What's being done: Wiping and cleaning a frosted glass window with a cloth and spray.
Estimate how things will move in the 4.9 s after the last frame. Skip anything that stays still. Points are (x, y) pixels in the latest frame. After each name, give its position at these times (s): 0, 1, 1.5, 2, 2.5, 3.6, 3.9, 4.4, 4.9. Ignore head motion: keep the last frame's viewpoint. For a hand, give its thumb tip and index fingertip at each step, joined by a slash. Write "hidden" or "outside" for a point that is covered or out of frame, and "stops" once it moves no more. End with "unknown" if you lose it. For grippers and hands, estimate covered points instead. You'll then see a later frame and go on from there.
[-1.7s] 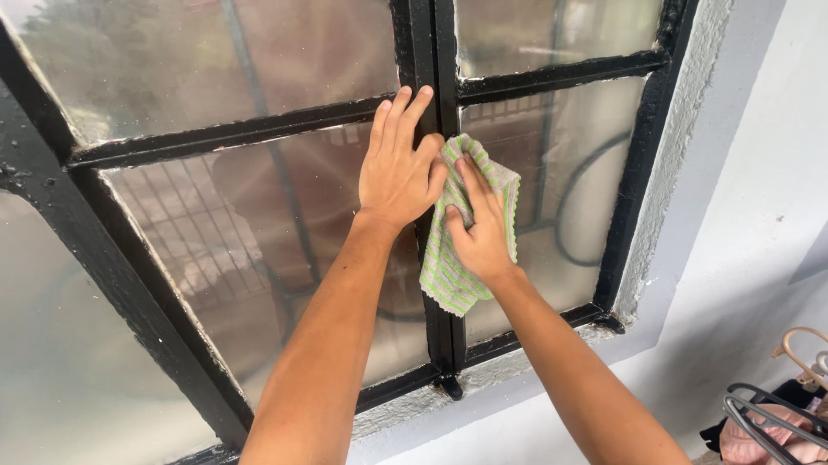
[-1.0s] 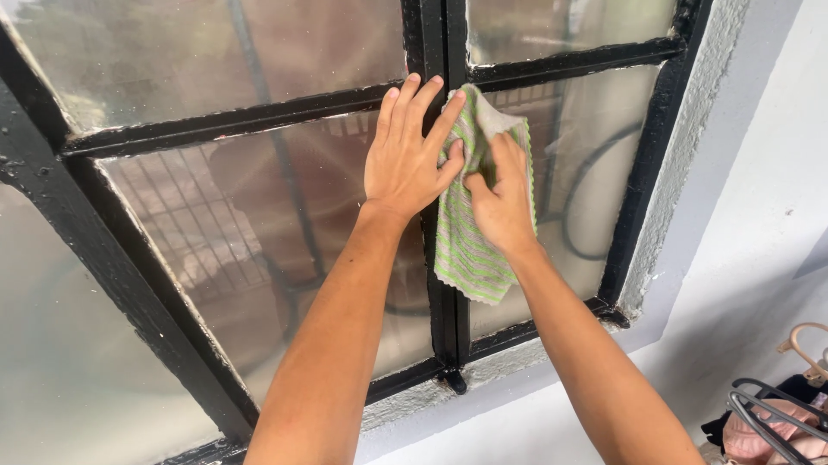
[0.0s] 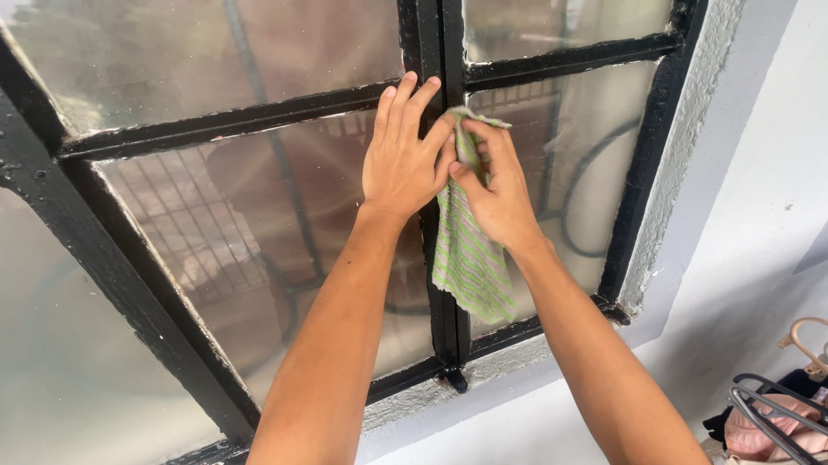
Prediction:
green striped cloth: (471, 217) (475, 198) (470, 207) (471, 209) (473, 198) (487, 194) (480, 191) stops
left hand: (449, 137)/(448, 121) (454, 135)/(451, 96) (446, 135)/(454, 108) (446, 138)/(452, 108) (451, 141)/(451, 108) (448, 135)/(448, 120) (447, 141)/(450, 131) (442, 138)/(458, 96) (447, 140)/(459, 91)
right hand: (456, 168)/(464, 127) (453, 172)/(464, 112) (472, 169)/(469, 112) (467, 174)/(463, 114) (458, 183)/(460, 110) (461, 189)/(460, 115) (468, 182)/(476, 108) (463, 185)/(475, 104) (464, 183)/(487, 86)

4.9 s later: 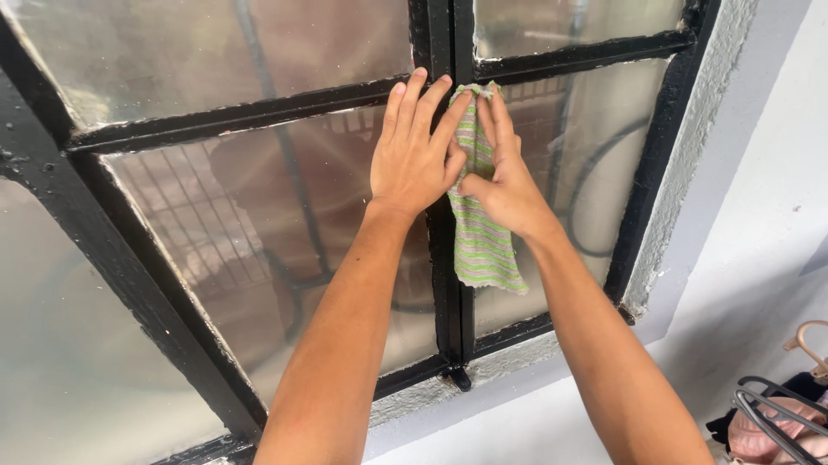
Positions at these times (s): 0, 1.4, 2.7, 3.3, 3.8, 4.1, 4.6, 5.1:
green striped cloth: (483, 191) (475, 203) (473, 207) (477, 194) (517, 181) (521, 175) (544, 166) (535, 176)
left hand: (452, 141)/(464, 92) (452, 143)/(462, 96) (464, 138)/(459, 117) (460, 139)/(457, 100) (457, 144)/(468, 112) (459, 145)/(464, 101) (466, 143)/(479, 109) (461, 145)/(478, 108)
right hand: (468, 184)/(493, 87) (476, 176)/(479, 122) (467, 183)/(475, 114) (466, 194)/(474, 108) (512, 163)/(530, 96) (466, 156)/(481, 100) (513, 133)/(529, 98) (524, 115)/(548, 82)

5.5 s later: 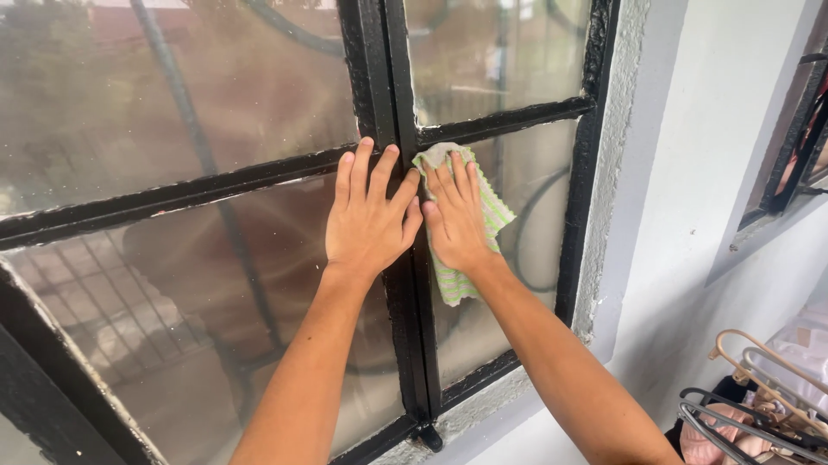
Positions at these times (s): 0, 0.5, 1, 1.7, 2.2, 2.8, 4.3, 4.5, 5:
green striped cloth: (463, 222) (454, 216) (467, 212) (467, 218) (474, 228) (430, 246) (454, 220) (459, 255) (471, 252)
left hand: (415, 201)/(414, 169) (413, 199)/(410, 174) (412, 200)/(413, 170) (425, 193)/(421, 155) (435, 250)/(430, 208) (396, 307)/(442, 252) (458, 245)/(444, 204) (462, 266)/(455, 221) (470, 252)/(465, 212)
right hand: (429, 202)/(427, 161) (430, 193)/(425, 156) (444, 181)/(437, 144) (432, 197)/(428, 161) (448, 202)/(451, 167) (442, 203)/(438, 175) (456, 191)/(488, 147) (477, 217)/(509, 186) (486, 220)/(520, 190)

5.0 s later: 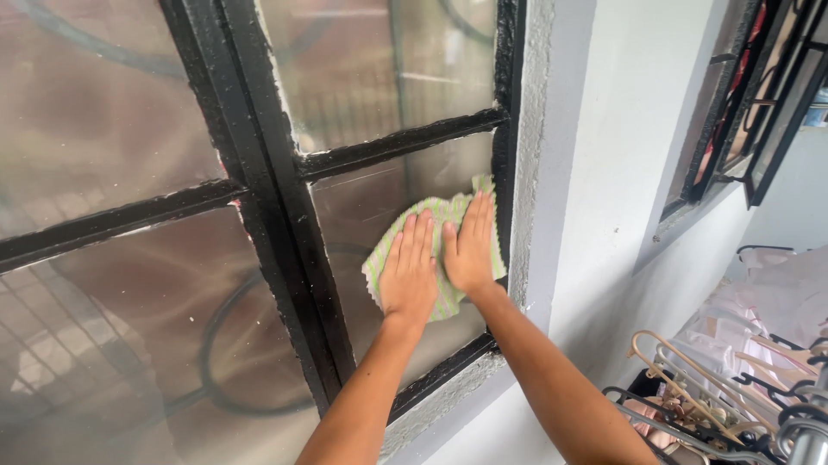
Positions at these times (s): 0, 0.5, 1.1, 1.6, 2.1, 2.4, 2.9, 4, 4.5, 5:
green striped cloth: (435, 251) (436, 251) (438, 252) (436, 300) (437, 331) (441, 294) (440, 324) (417, 265) (425, 347) (429, 357)
left hand: (433, 251)/(428, 212) (440, 250)/(438, 211) (441, 253)/(444, 214) (437, 299)/(435, 263) (431, 343)/(441, 309) (441, 304)/(440, 267) (442, 347)/(442, 310) (425, 296)/(406, 258) (407, 380)/(414, 341) (416, 386)/(418, 349)
right hand: (448, 219)/(480, 188) (454, 240)/(477, 211) (455, 241)/(482, 218) (451, 285)/(474, 258) (451, 313)/(477, 296) (460, 273)/(490, 249) (453, 313)/(478, 291) (428, 265)/(447, 226) (434, 333)/(459, 301) (439, 342)/(466, 322)

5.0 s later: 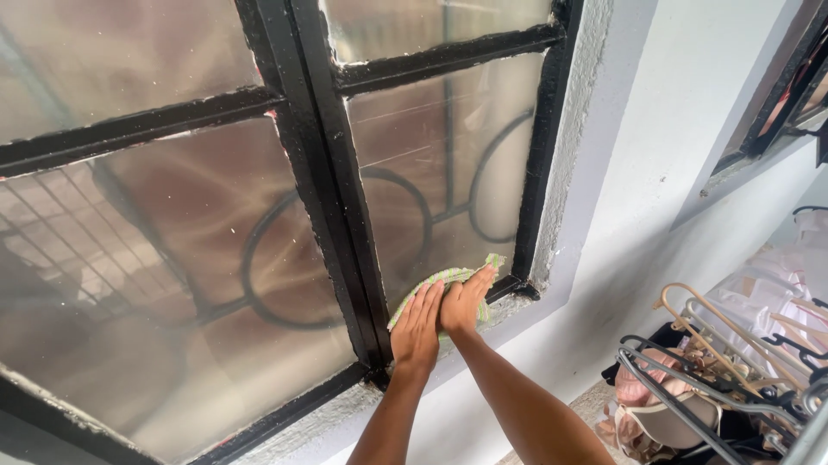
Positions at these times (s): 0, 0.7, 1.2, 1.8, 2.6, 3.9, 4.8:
green striped cloth: (446, 294) (429, 312) (396, 343) (467, 297) (477, 261) (486, 194) (504, 131)
left hand: (431, 319)/(437, 285) (420, 339)/(423, 305) (419, 359)/(409, 328) (466, 340)/(464, 294) (459, 291)/(466, 252) (488, 219)/(491, 171) (489, 128)/(510, 89)
right hand: (458, 281)/(488, 265) (445, 298)/(461, 286) (414, 331)/(418, 322) (482, 292)/(504, 264) (478, 243)/(508, 208) (498, 184)/(510, 143) (507, 127)/(527, 76)

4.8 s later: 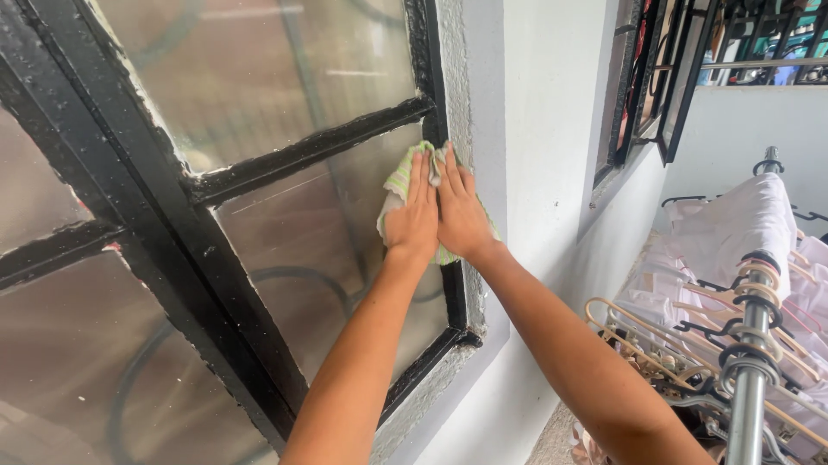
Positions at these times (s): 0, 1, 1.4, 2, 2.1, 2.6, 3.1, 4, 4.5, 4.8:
green striped cloth: (431, 201) (414, 322) (359, 342) (250, 383) (228, 387) (171, 360) (211, 333) (311, 335) outside outside
left hand: (416, 201)/(424, 164) (412, 340)/(417, 301) (371, 373)/(344, 330) (289, 415)/(260, 381) (278, 422)/(227, 386) (251, 411)/(162, 358) (283, 382)/(190, 321) (351, 392)/(295, 346) outside outside
right hand: (433, 198)/(438, 152) (425, 326)/(434, 294) (384, 341)/(385, 301) (276, 392)/(264, 339) (266, 399)/(251, 348) (204, 392)/(160, 332) (240, 354)/(192, 299) (320, 375)/(289, 318) outside/(377, 437) outside

